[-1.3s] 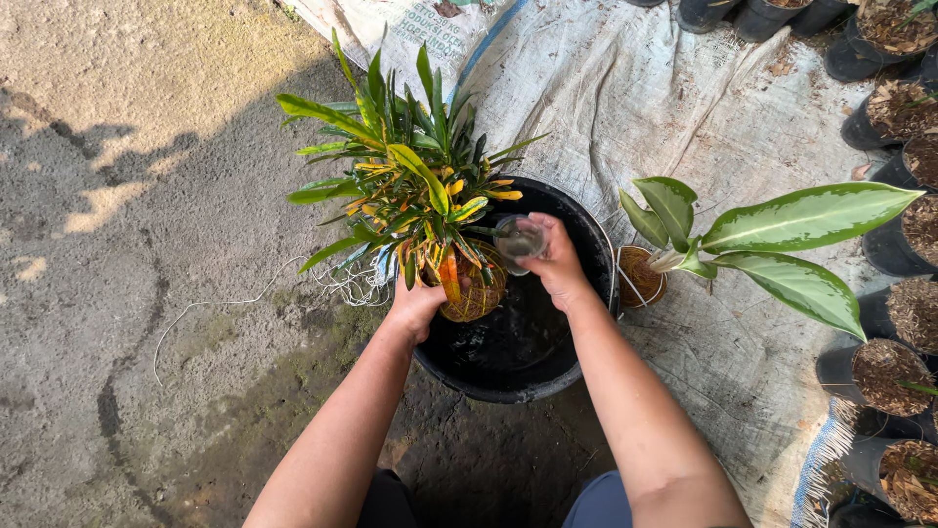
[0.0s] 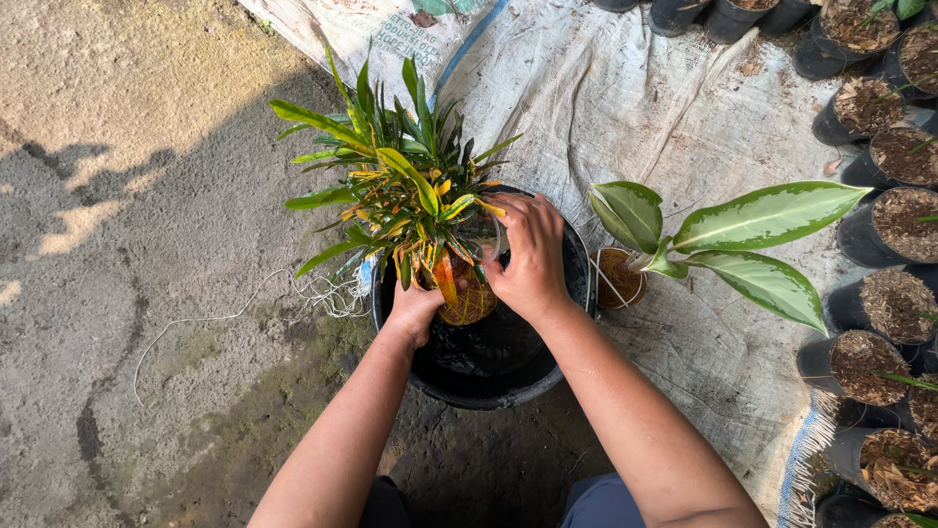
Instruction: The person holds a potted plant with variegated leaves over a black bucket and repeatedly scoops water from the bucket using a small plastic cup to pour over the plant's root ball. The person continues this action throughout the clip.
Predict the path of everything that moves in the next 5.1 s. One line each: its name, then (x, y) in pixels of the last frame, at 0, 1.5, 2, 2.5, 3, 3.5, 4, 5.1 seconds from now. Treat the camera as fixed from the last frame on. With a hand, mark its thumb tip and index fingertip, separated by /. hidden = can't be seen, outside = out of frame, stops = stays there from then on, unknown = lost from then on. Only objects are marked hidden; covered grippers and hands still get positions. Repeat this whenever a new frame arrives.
small clear plastic cup: (488, 235) (511, 244) (494, 291) (513, 231) (512, 226) (502, 235) (491, 243) (495, 234)
right hand: (491, 248)/(494, 206) (503, 260)/(523, 216) (482, 304)/(494, 280) (511, 258)/(529, 202) (505, 244)/(514, 193) (499, 244)/(502, 199) (486, 250)/(491, 207) (480, 255)/(466, 215)

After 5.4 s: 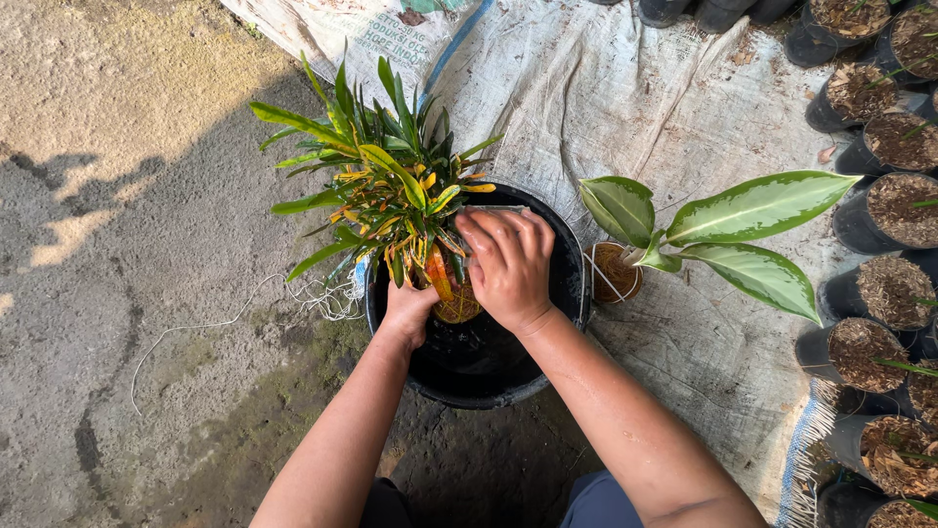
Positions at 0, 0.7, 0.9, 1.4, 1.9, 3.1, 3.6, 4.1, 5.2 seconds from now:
small clear plastic cup: (488, 232) (496, 296) (493, 288) (500, 232) (489, 233) (478, 238) (506, 293) (498, 265) (484, 236)
left hand: (454, 283)/(435, 251) (444, 298)/(429, 266) (441, 301)/(427, 268) (446, 296)/(431, 262) (451, 293)/(438, 261) (454, 289)/(437, 258) (443, 294)/(427, 264) (440, 298)/(423, 265) (452, 295)/(440, 262)
right hand: (478, 252)/(465, 215) (497, 313)/(499, 290) (489, 302)/(488, 274) (496, 256)/(505, 197) (485, 251)/(491, 213) (485, 248)/(483, 210) (503, 310)/(512, 277) (494, 283)/(492, 246) (491, 251)/(492, 203)

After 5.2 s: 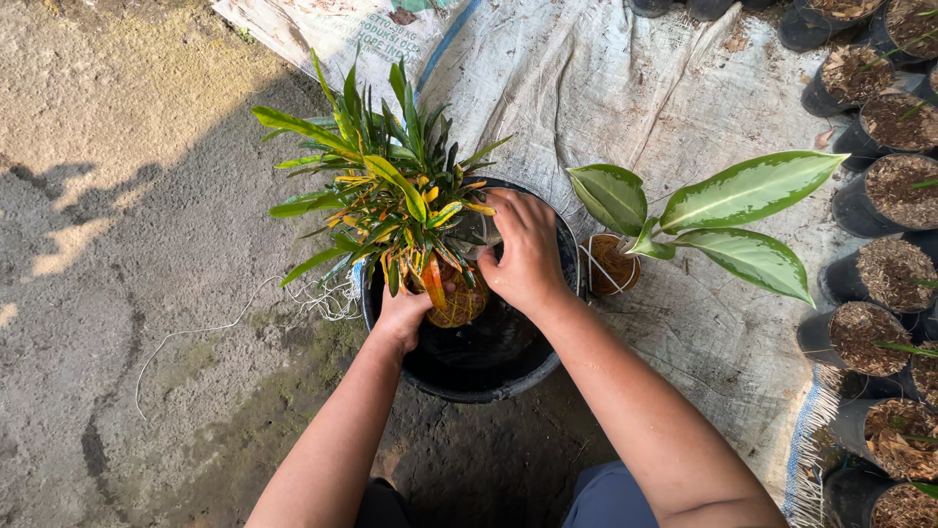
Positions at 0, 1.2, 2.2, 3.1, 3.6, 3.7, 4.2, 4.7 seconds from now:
small clear plastic cup: (479, 232) (477, 223) (492, 279) (471, 234) (470, 231) (468, 231) (480, 219) (501, 232)
left hand: (451, 292)/(437, 260) (446, 284)/(429, 256) (434, 288)/(416, 256) (443, 286)/(431, 255) stops
right hand: (487, 246)/(486, 198) (466, 252)/(443, 221) (493, 296)/(488, 257) (479, 248)/(473, 203) (486, 242)/(470, 203) (484, 243)/(467, 205) (469, 243)/(444, 215) (497, 251)/(516, 204)

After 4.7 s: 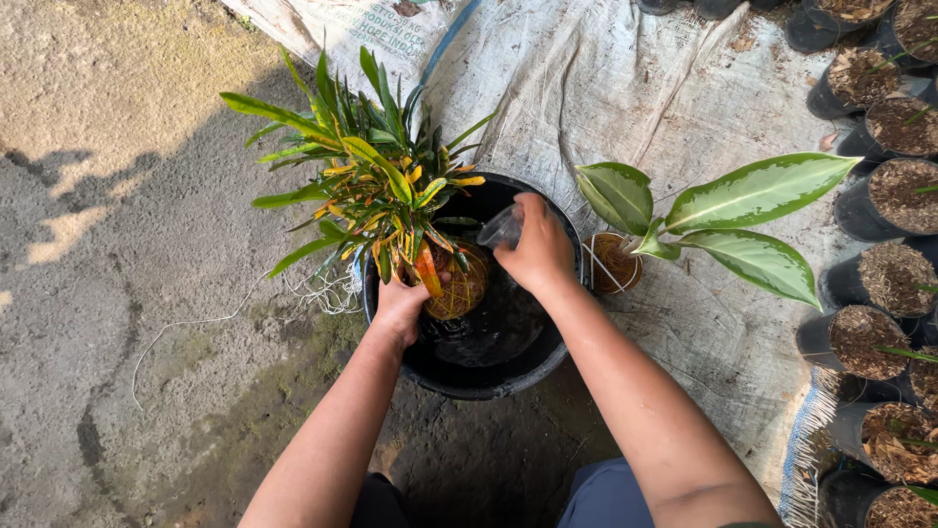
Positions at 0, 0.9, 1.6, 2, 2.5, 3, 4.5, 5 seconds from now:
variegated croton plant with wrapped root ball: (394, 198) (454, 216) (455, 188) (417, 178) (411, 190) (439, 184) (452, 185) (460, 196)
small clear plastic cup: (503, 229) (525, 246) (529, 211) (492, 216) (490, 222) (512, 225) (522, 259) (518, 262)
left hand: (446, 281)/(428, 251) (464, 298)/(441, 262) (480, 269)/(459, 246) (471, 259)/(446, 235) (462, 270)/(438, 249) (481, 271)/(457, 248) (479, 278)/(444, 256) (483, 292)/(452, 262)
right hand: (499, 247)/(519, 200) (520, 262)/(522, 227) (525, 234)/(542, 180) (490, 238)/(494, 186) (491, 240)/(493, 192) (513, 242)/(509, 194) (527, 269)/(521, 239) (491, 269)/(490, 255)

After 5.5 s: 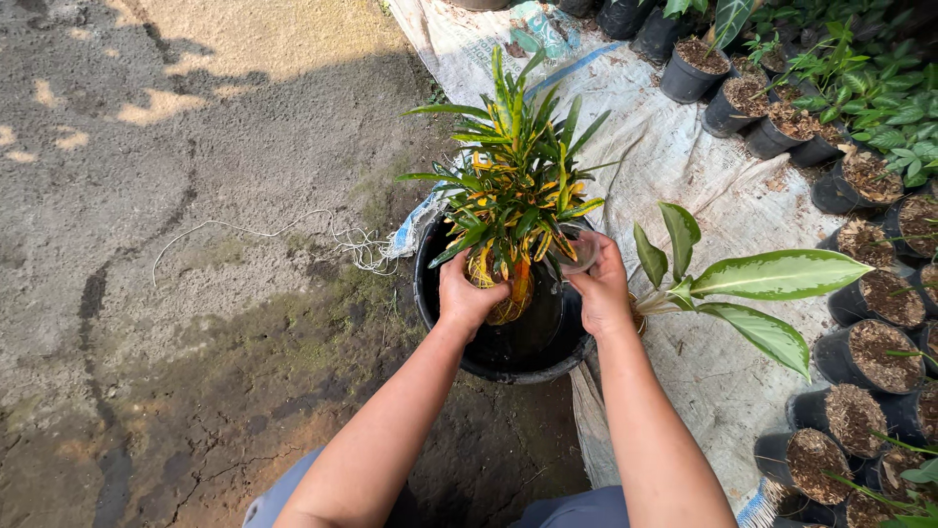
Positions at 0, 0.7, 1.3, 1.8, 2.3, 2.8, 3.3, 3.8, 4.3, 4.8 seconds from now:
variegated croton plant with wrapped root ball: (516, 199) (521, 196) (519, 198) (511, 196) (511, 210) (521, 205) (533, 199) stops
left hand: (508, 287)/(476, 247) (517, 284)/(481, 250) (517, 286)/(482, 255) (509, 284)/(476, 250) (492, 302)/(470, 266) (505, 295)/(485, 258) (523, 290)/(489, 258) stops
right hand: (564, 272)/(582, 236) (560, 268)/(580, 240) (560, 268)/(571, 245) (567, 273)/(579, 245) (502, 311)/(505, 298) (558, 263)/(564, 240) (558, 266)/(575, 238) (570, 269)/(584, 242) (573, 271)/(586, 241) (578, 266)/(591, 246)

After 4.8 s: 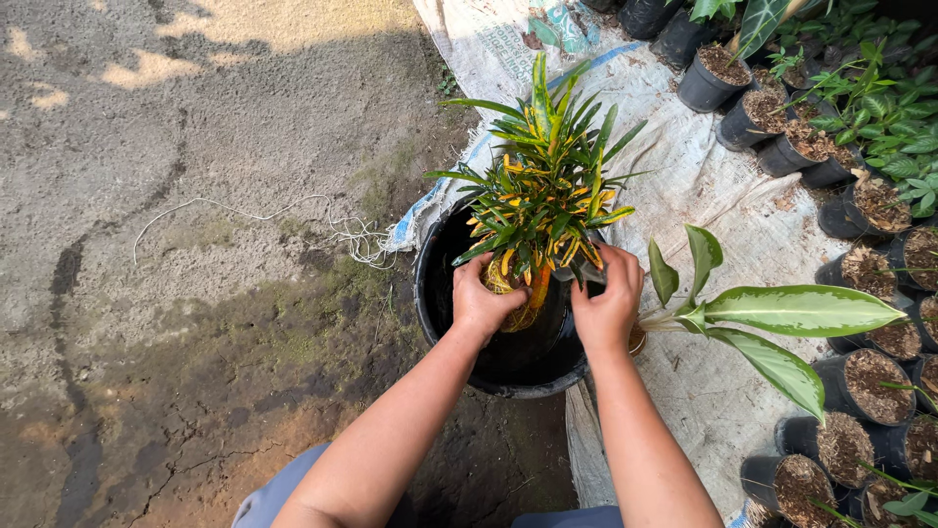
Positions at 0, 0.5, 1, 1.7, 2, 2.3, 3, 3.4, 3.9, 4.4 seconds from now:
variegated croton plant with wrapped root ball: (541, 202) (537, 209) (516, 206) (503, 204) (505, 206) (505, 205) (499, 200) (494, 204) (506, 210) (503, 205)
small clear plastic cup: (586, 265) (563, 276) (544, 284) (567, 266) (559, 268) (557, 265) (556, 263) (542, 278) (528, 294) (560, 270)
left hand: (524, 294)/(488, 257) (507, 302)/(491, 264) (494, 296)/(475, 251) (491, 290)/(459, 248) (491, 291)/(462, 250) (493, 292)/(463, 250) (490, 286)/(462, 249) (482, 296)/(458, 251) (487, 299)/(471, 268) (492, 292)/(457, 255)
right hand: (582, 273)/(597, 254) (512, 322)/(512, 298) (537, 276)/(543, 252) (553, 277)/(568, 247) (551, 278)/(566, 250) (548, 277)/(564, 252) (554, 276)/(567, 250) (512, 306)/(515, 301) (522, 281)/(527, 266) (547, 278)/(558, 248)

